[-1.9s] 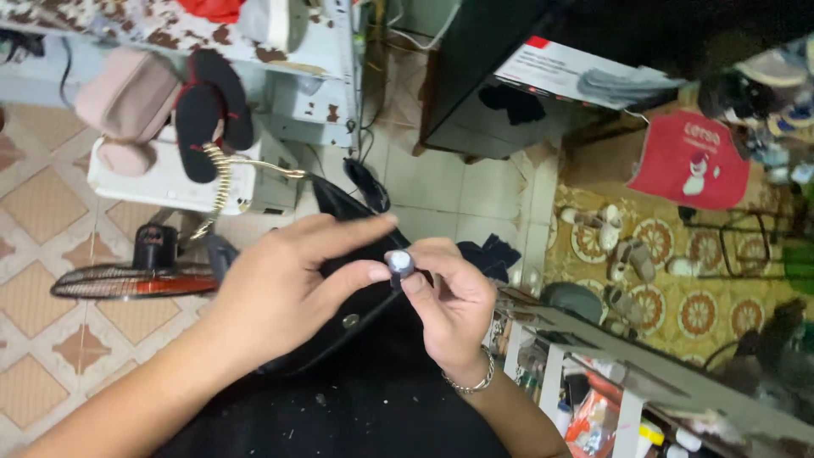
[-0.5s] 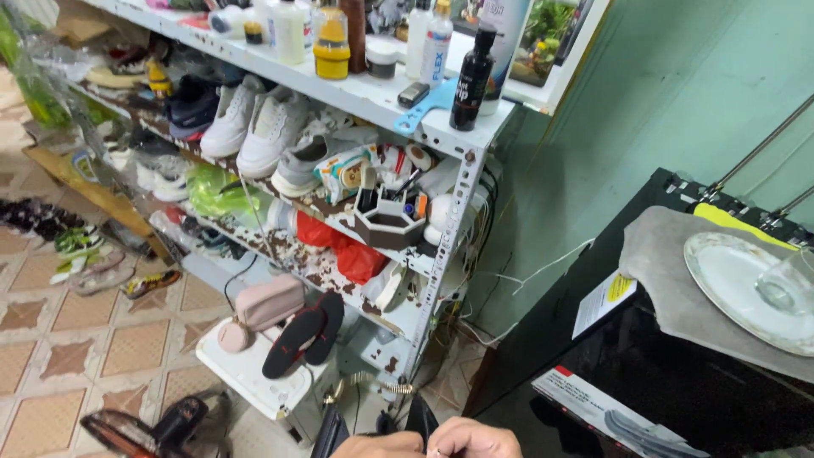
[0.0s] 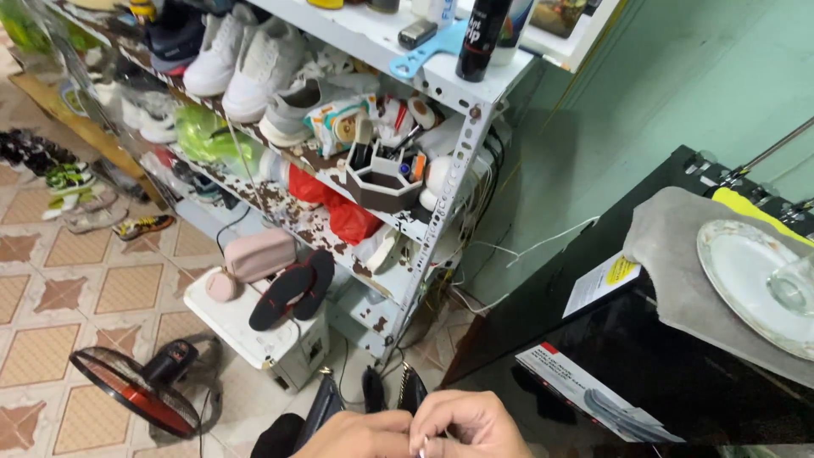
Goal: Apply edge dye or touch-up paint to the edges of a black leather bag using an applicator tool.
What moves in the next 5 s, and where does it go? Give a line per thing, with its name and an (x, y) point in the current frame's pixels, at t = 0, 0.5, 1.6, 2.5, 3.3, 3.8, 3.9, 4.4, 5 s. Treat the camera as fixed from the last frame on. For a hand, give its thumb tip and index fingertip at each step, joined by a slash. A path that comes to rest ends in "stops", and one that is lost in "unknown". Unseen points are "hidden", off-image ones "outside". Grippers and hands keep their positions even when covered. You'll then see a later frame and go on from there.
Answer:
black leather handbag: (364, 403) (366, 385) (337, 323) (348, 360) (386, 376) stops
small dark dye tube: hidden hidden (349, 374) (354, 410) (395, 426) (395, 426) (396, 426) (403, 436) (402, 430)
white pointed applicator cap: hidden hidden (357, 369) (399, 421) (421, 426) (420, 425) (421, 426) (432, 428) (434, 437)
left hand: outside/(413, 455) outside/(417, 442) (338, 387)/(344, 377) (337, 423)/(344, 404) (388, 435)/(381, 419) (391, 431)/(381, 416) (392, 432)/(382, 417) (391, 443)/(388, 423) (390, 436)/(386, 417)
right hand: (428, 453)/(430, 451) (419, 437)/(415, 426) (355, 378)/(360, 359) (394, 422)/(413, 420) (421, 433)/(436, 421) (419, 429)/(434, 422) (421, 432)/(435, 422) (435, 429)/(442, 424) (436, 439)/(442, 431)

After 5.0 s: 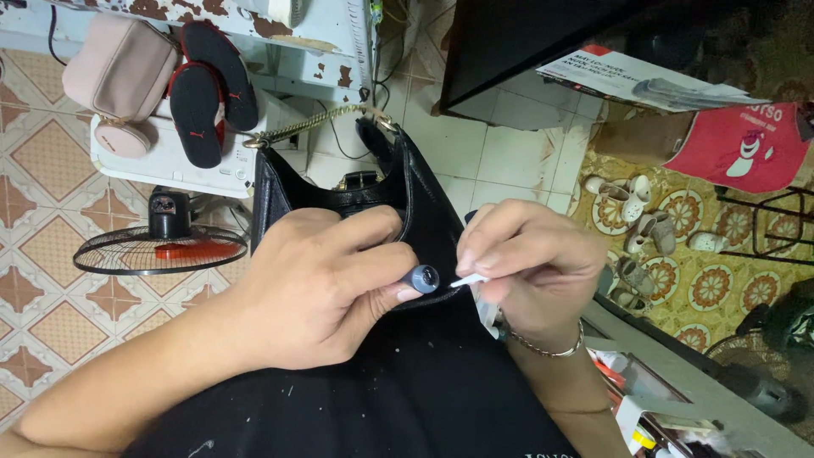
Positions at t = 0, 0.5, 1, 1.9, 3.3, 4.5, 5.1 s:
black leather handbag: (365, 216) (360, 215) (359, 219) (350, 221) (351, 225) (332, 241) (327, 245)
small dark dye tube: (421, 279) (328, 247) (310, 250) (304, 253) (304, 262) (357, 274) (366, 284)
white pointed applicator cap: (469, 280) (487, 233) (453, 227) (447, 227) (450, 236) (403, 258) (386, 257)
left hand: (410, 296)/(392, 278) (340, 264)/(339, 253) (328, 267)/(331, 254) (321, 273)/(325, 258) (322, 284)/(324, 266) (358, 301)/(339, 282) (362, 314)/(344, 292)
right hand: (476, 287)/(476, 261) (493, 240)/(500, 216) (457, 231)/(463, 212) (451, 230)/(454, 215) (452, 235)/(454, 220) (408, 258)/(419, 239) (388, 255)/(393, 240)

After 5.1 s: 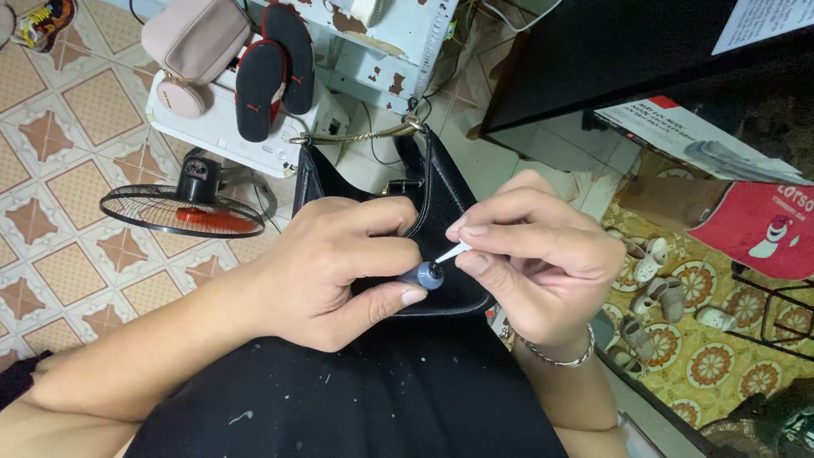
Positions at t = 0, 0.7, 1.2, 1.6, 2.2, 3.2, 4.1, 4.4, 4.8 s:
black leather handbag: (394, 229) (396, 223) (424, 209) (427, 209) (423, 208) (425, 210) (412, 229) stops
small dark dye tube: (425, 275) (414, 268) (381, 253) (379, 255) (373, 250) (378, 249) (426, 283) stops
white pointed applicator cap: (453, 252) (476, 266) (519, 249) (508, 246) (560, 258) (571, 282) (468, 271) (465, 278) (476, 282)
left hand: (417, 304)/(400, 278) (408, 297)/(398, 272) (388, 278)/(391, 255) (392, 280)/(391, 256) (387, 273)/(387, 249) (390, 272)/(388, 254) (417, 311)/(407, 284) (415, 314)/(401, 287) (413, 317)/(402, 289)
right hand: (455, 251)/(465, 237) (476, 263)/(486, 245) (525, 251)/(532, 233) (515, 243)/(521, 231) (557, 245)/(555, 242) (582, 294)/(580, 264) (464, 272)/(483, 253) (458, 284)/(478, 260) (466, 285)/(483, 264)

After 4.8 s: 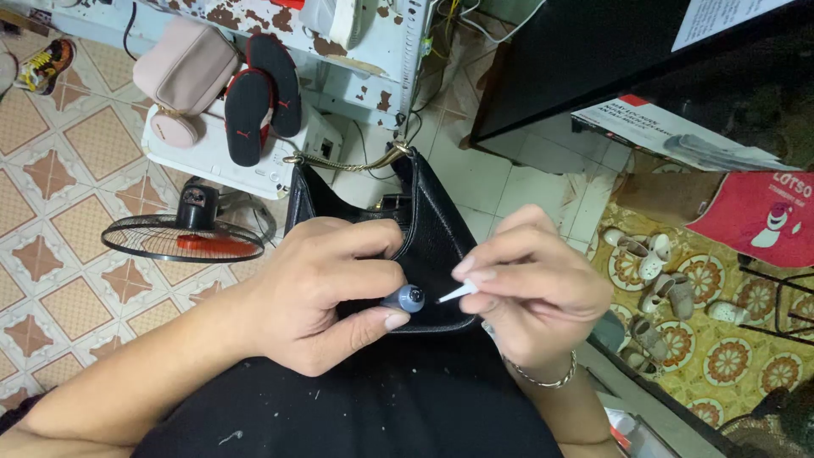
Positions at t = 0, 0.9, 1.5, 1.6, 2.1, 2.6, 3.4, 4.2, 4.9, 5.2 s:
black leather handbag: (389, 242) (428, 264) (433, 276) (435, 277) (431, 278) (418, 278) (344, 303) (308, 322) stops
small dark dye tube: (406, 299) (385, 343) (375, 371) (371, 372) (364, 373) (320, 314) (247, 371) (228, 422) stops
white pointed applicator cap: (458, 293) (495, 212) (496, 243) (493, 240) (486, 246) (499, 241) (416, 230) (330, 256) stops
left hand: (398, 331)/(387, 303) (377, 365)/(373, 336) (369, 379)/(367, 355) (365, 381)/(366, 357) (355, 383)/(362, 358) (315, 334)/(335, 327) (215, 401)/(263, 381) outside/(235, 415) stops
right hand: (449, 295)/(464, 274) (500, 223)/(510, 198) (505, 252)/(508, 238) (501, 253)/(506, 240) (493, 257)/(495, 242) (514, 258)/(512, 240) (429, 243)/(428, 222) (342, 261)/(336, 242) stops

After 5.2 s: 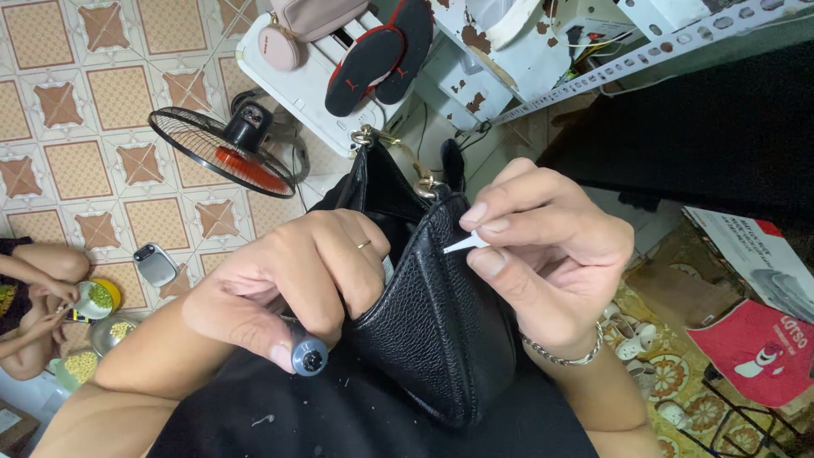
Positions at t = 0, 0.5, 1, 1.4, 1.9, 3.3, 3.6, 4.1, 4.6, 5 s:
black leather handbag: (420, 295) (420, 295) (420, 295) (419, 294) (418, 296) (426, 288) (420, 291) (417, 289) (422, 299) (442, 300)
small dark dye tube: (308, 355) (312, 353) (311, 348) (312, 349) (309, 350) (353, 335) (360, 340) (355, 336) (330, 344) (331, 353)
white pointed applicator cap: (467, 243) (463, 248) (538, 283) (527, 284) (516, 277) (435, 326) (407, 330) (404, 338) (554, 257) (501, 251)
left hand: (272, 380)/(294, 343) (274, 378)/(301, 344) (277, 375)/(303, 341) (275, 374)/(303, 343) (276, 374)/(299, 343) (311, 363)/(333, 332) (320, 367)/(339, 330) (313, 367)/(334, 326) (292, 378)/(314, 331) (301, 373)/(313, 336)
right hand: (471, 254)/(480, 233) (474, 256)/(480, 235) (543, 278)/(551, 246) (536, 282)/(539, 241) (520, 279)/(527, 244) (430, 332)/(459, 292) (403, 334)/(425, 304) (402, 349)/(425, 313) (568, 261)/(560, 242) (513, 251)/(514, 235)

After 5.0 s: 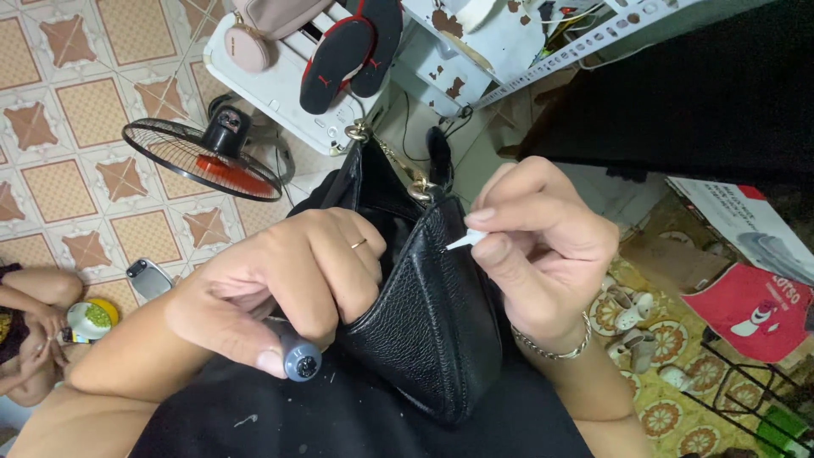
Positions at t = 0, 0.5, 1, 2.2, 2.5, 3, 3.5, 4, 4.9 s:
white pointed applicator cap: (467, 238) (452, 242) (458, 235) (525, 282) (532, 285) (515, 281) (515, 279) (511, 282) (523, 279)
right hand: (478, 237)/(479, 221) (458, 243)/(464, 229) (463, 237)/(468, 222) (530, 277)/(532, 249) (537, 277)/(540, 247) (520, 276)/(525, 245) (506, 274)/(516, 249) (517, 254)/(517, 252) (524, 258)/(522, 245)

